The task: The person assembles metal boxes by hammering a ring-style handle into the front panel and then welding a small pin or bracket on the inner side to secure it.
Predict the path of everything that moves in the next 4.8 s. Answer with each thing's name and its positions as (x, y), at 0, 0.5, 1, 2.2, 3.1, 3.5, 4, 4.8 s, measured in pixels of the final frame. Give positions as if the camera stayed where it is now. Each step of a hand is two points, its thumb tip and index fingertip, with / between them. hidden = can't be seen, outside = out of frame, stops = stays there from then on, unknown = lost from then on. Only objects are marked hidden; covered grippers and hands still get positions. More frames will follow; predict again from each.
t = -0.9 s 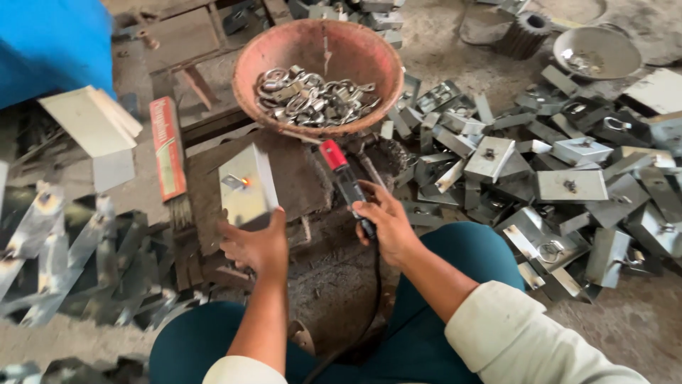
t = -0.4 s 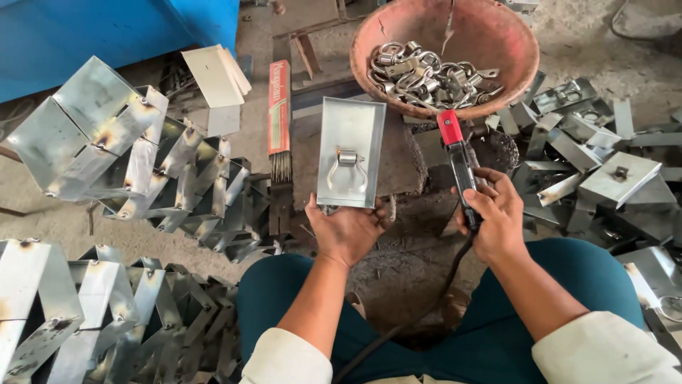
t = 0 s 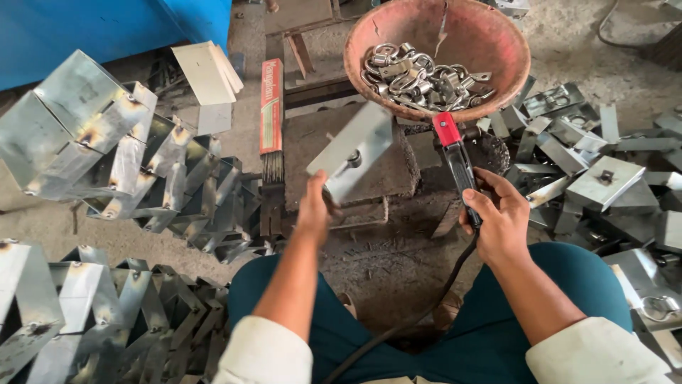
red and black welding electrode holder: (457, 165) (427, 183) (421, 183) (414, 181) (453, 167) (354, 237) (342, 223) (349, 222)
left hand: (322, 172)/(334, 180) (320, 202)/(305, 144) (325, 210)/(311, 183) (321, 206)/(311, 186) (437, 308)/(439, 285) (431, 301)/(445, 286) (433, 308)/(441, 295) (430, 307)/(439, 296)
right hand: (466, 192)/(473, 172) (432, 210)/(447, 181) (428, 208)/(434, 184) (428, 204)/(429, 188) (462, 193)/(461, 169) (375, 280)/(367, 252) (352, 257)/(345, 228) (360, 261)/(357, 232)

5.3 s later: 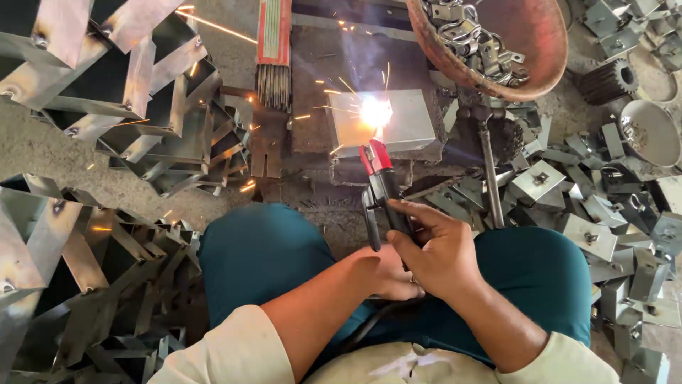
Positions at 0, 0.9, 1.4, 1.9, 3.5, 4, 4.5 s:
red and black welding electrode holder: (386, 192) (391, 191) (390, 187) (569, 206) hidden hidden hidden
open sheet-metal box with scorched corners: (43, 27) (43, 27) (43, 27) (43, 27) (43, 27) (43, 27) outside
left hand: (421, 291)/(427, 281) (418, 292)/(424, 284) (416, 284)/(417, 278) (399, 222)/(396, 188) (470, 191)/(479, 156) (184, 137)/(146, 93) outside
right hand: (394, 237)/(391, 203) (400, 237)/(398, 204) (401, 231)/(400, 199) (580, 219)/(562, 217) (516, 271)/(492, 266) unknown

